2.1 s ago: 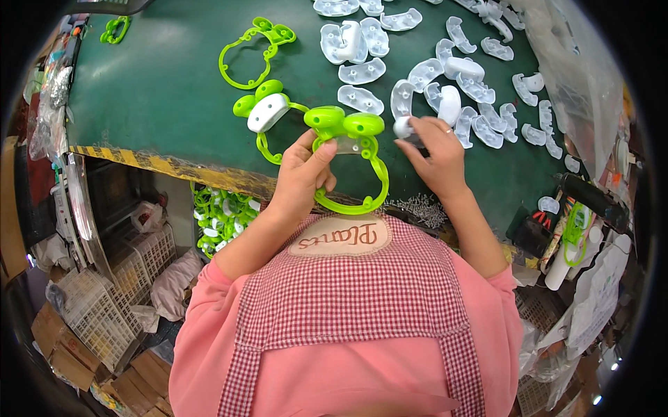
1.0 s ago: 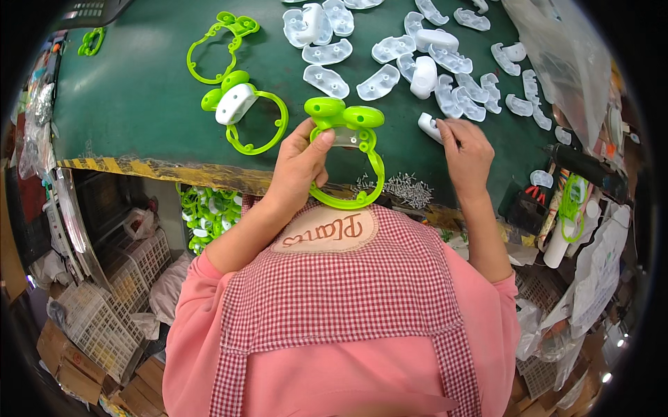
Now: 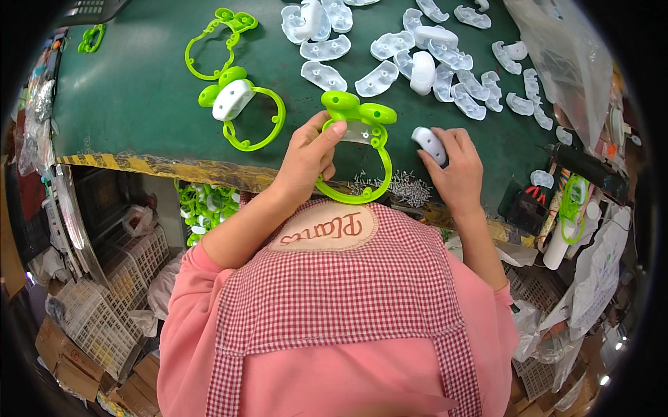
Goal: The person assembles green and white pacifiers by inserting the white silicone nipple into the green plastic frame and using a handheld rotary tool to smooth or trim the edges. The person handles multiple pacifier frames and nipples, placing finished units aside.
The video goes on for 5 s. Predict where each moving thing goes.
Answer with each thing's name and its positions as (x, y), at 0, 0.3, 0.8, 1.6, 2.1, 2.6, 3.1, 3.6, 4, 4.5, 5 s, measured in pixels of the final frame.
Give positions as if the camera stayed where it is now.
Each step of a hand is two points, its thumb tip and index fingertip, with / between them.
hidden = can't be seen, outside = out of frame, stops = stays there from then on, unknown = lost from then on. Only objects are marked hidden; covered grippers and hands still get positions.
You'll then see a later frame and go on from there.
green frog-shaped ring frame: (356, 144) (365, 140) (369, 135) (372, 136) (365, 137) (374, 130) (375, 122) (375, 122) (380, 130) (377, 130) (376, 123)
white curved plastic cover: (429, 145) (403, 142) (374, 135) (371, 129) (370, 125) (374, 115) (373, 112) (373, 112) (385, 119) (384, 119) (378, 116)
black electric screwdriver: (591, 170) (591, 170) (591, 170) (591, 170) (591, 170) (547, 196) (524, 233) (517, 222) (483, 148) (504, 176) (515, 207)
left hand: (339, 116)/(349, 115) (325, 105)/(355, 117) (370, 133)/(362, 104) (369, 138)/(358, 114) (363, 137)/(372, 115) (370, 128)/(375, 105) (399, 185)/(408, 173) (394, 164)/(405, 137) (377, 129)/(381, 109) (377, 130)/(383, 111) (409, 185)/(410, 173)
right hand: (425, 153)/(437, 131) (408, 153)/(422, 124) (381, 145)/(400, 104) (383, 122)/(381, 116) (577, 181)/(585, 178) (525, 195)/(541, 137) (506, 242)/(524, 149) (495, 230)/(523, 120) (409, 142)/(448, 71) (474, 178)/(490, 70) (524, 241)/(529, 128)

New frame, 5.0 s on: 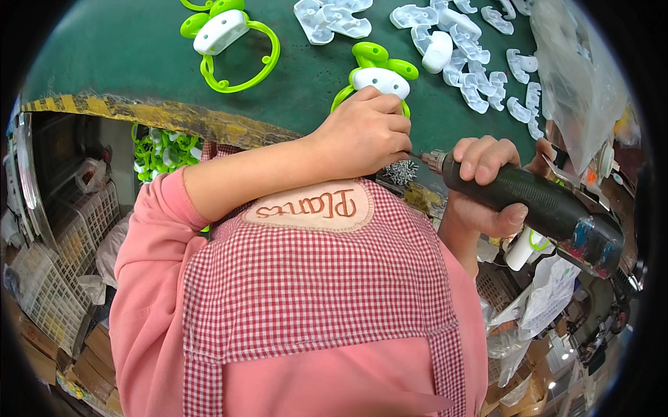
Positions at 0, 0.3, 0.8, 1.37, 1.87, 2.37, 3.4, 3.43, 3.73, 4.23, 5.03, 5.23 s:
green frog-shaped ring frame: (376, 90) (376, 90) (373, 99) (369, 91) (375, 84) (375, 84) (376, 100) (377, 99) (382, 90) (376, 99) (375, 96) (390, 97)
white curved plastic cover: (380, 82) (380, 82) (384, 87) (387, 87) (396, 86) (394, 88) (390, 92) (391, 90) (399, 88) (390, 90) (395, 89) (403, 87)
black electric screwdriver: (530, 204) (538, 215) (514, 124) (519, 125) (535, 156) (555, 137) (515, 136) (510, 138) (547, 165) (550, 111) (502, 27) (556, 138)
left hand: (397, 160)/(402, 148) (396, 157)/(401, 144) (381, 94)/(388, 72) (376, 92)/(384, 69) (387, 131)/(386, 116) (398, 110)/(399, 89) (387, 98)/(394, 74) (389, 98)/(396, 74) (396, 137)/(401, 119) (385, 101)/(384, 75) (376, 100)/(381, 75) (395, 96)/(399, 71)
right hand: (531, 239)/(545, 134) (529, 265)/(556, 138) (432, 129)/(450, 49) (506, 169)/(502, 55) (546, 235)/(556, 89) (575, 232)/(580, 84) (510, 160)/(502, 75) (494, 158)/(495, 80) (547, 243)/(559, 104) (564, 192)/(560, 44) (471, 66)/outside (565, 196)/(537, 57)

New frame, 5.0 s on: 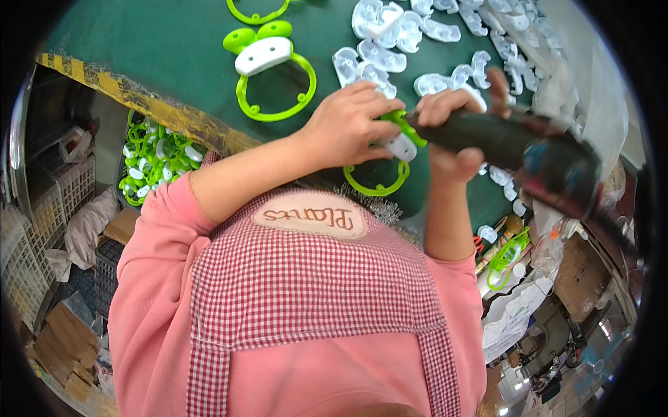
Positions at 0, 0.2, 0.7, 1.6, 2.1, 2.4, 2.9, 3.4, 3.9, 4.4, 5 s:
green frog-shaped ring frame: (383, 152) (395, 155) (399, 161) stops
white curved plastic cover: (400, 146) (407, 145) (413, 149) stops
green frog ring with white cover: (270, 69) (270, 69) (270, 69) (270, 69) (325, 118) (347, 133) (348, 136) (357, 131) stops
black electric screwdriver: (508, 149) (518, 230) (482, 252) (474, 251) (490, 216) (479, 211) (474, 169) (469, 243) (481, 251) (503, 222) (510, 198)
left hand: (380, 150)/(391, 132) (397, 150)/(406, 130) (371, 198)/(376, 188) (351, 185)/(358, 176) (318, 113)/(317, 86) (343, 133)/(349, 107) (347, 134)/(354, 110) (352, 188)/(353, 177) (357, 189)/(358, 176) (364, 146)/(365, 134) (363, 128)/(366, 113)
right hand: (473, 169)/(476, 80) (516, 264)/(526, 161) (466, 289)/(485, 188) (458, 295)/(492, 163) (480, 267)/(517, 130) (436, 233)/(447, 111) (440, 203)/(457, 90) (458, 288)/(481, 174) (479, 310)/(517, 181) (508, 296)/(555, 157) (489, 223)/(502, 104)

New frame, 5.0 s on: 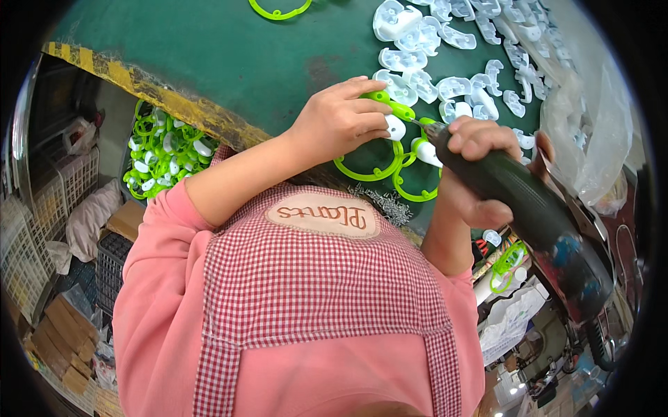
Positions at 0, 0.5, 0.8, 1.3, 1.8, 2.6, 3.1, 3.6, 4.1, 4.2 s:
black electric screwdriver: (524, 208) (505, 171) (528, 200) (494, 207) (479, 191) (499, 168) (483, 182) (510, 170) (499, 181) (490, 176)
right hand: (506, 230)/(521, 121) (462, 175)/(488, 85) (522, 249)/(552, 118) (463, 248)/(493, 109) (427, 210)/(443, 82) (530, 254)/(539, 99) (413, 175)/(454, 94) (494, 190)/(508, 72) (470, 188)/(493, 94) (454, 180)/(482, 93)

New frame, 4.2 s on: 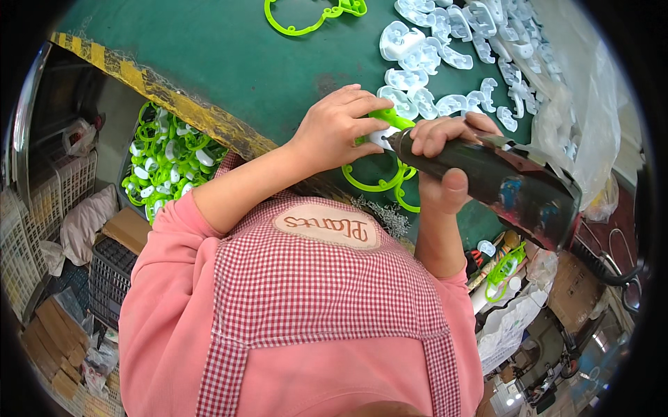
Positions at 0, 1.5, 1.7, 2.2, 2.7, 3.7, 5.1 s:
black electric screwdriver: (485, 179) (520, 216) (517, 218) (499, 211) (476, 176) (500, 270) (516, 206)
left hand: (373, 145)/(382, 125) (386, 171)/(386, 163) (384, 166)/(385, 158) (380, 145)/(388, 127) (381, 146)/(391, 127) (381, 211)/(387, 202) (378, 155)/(388, 129)
right hand: (454, 184)/(477, 107) (563, 306)/(568, 146) (541, 313)/(566, 152) (466, 221)/(496, 113) (429, 191)/(443, 87) (490, 316)/(523, 214) (510, 261)/(544, 130)

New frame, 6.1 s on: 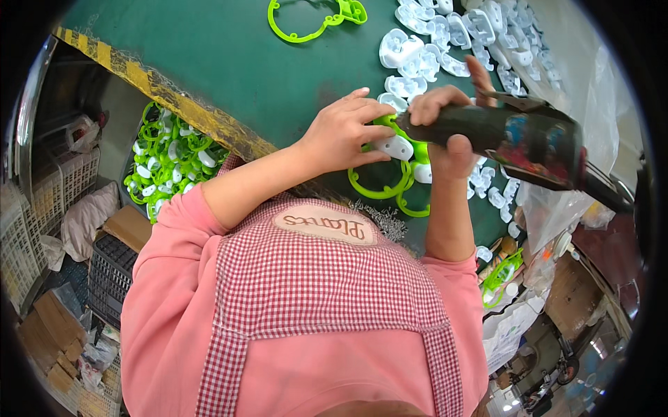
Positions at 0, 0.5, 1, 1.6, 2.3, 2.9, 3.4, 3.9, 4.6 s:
white curved plastic cover: (424, 174) (424, 174) (410, 182) hidden hidden hidden hidden hidden hidden
green frog ring with white cover: (385, 155) (379, 157) (360, 208) (135, 170) hidden hidden hidden hidden hidden
black electric screwdriver: (496, 136) (510, 238) (529, 271) (529, 271) (529, 271) (529, 271) (529, 271) (529, 271) hidden
green frog ring half shell: (311, 18) (311, 18) (311, 18) (311, 18) (311, 18) (311, 18) (311, 18) outside (199, 1)
left hand: (378, 153)/(387, 133) (364, 159)/(375, 113) (351, 208)/(357, 184) (157, 158)/(141, 158) (189, 106)/(187, 100) (151, 75)/(129, 72) (326, 49)/(338, 6) (230, 26)/(232, 16) (195, 32)/(194, 13)
right hand: (462, 151)/(475, 64) (495, 225)/(523, 245) (432, 195)/(434, 197) (329, 145)/(326, 137) (359, 120)/(354, 116) (332, 51)/(315, 35) outside outside unknown

